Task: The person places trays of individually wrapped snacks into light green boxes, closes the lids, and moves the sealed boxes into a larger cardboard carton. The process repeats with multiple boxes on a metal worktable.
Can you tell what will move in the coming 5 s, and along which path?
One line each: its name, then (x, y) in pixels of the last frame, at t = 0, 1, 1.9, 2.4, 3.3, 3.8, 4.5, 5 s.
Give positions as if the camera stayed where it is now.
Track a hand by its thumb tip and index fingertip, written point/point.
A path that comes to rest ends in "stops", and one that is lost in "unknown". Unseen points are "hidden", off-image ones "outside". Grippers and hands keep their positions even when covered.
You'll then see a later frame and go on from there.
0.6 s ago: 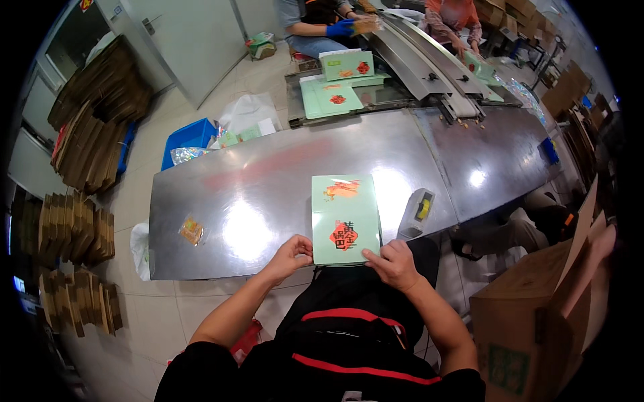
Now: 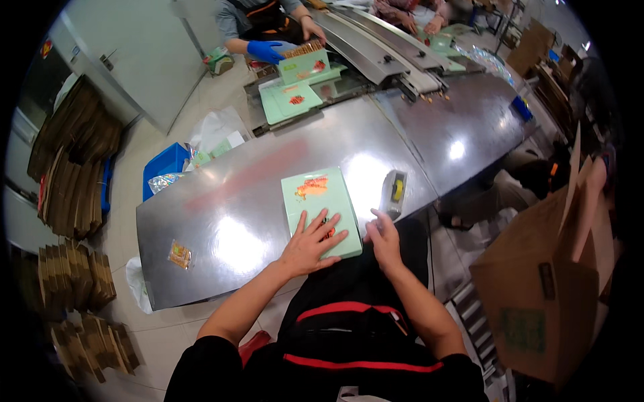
light green snack box: (320, 214) (320, 210) (318, 210) (318, 207) (317, 203) (319, 198) stops
left hand: (337, 261)/(347, 233) (331, 260)/(351, 247) (334, 266)/(349, 252) (329, 262)/(343, 253) (331, 248)/(336, 242) (330, 239)/(340, 233) (335, 238)/(344, 232) (336, 238)/(343, 232)
right hand: (369, 225)/(370, 211) (349, 231)/(351, 217) (349, 240)/(354, 229) (343, 231)/(347, 231) (373, 213)/(373, 212) (395, 202)/(394, 208) (391, 218)/(390, 222) (383, 226)/(382, 230)

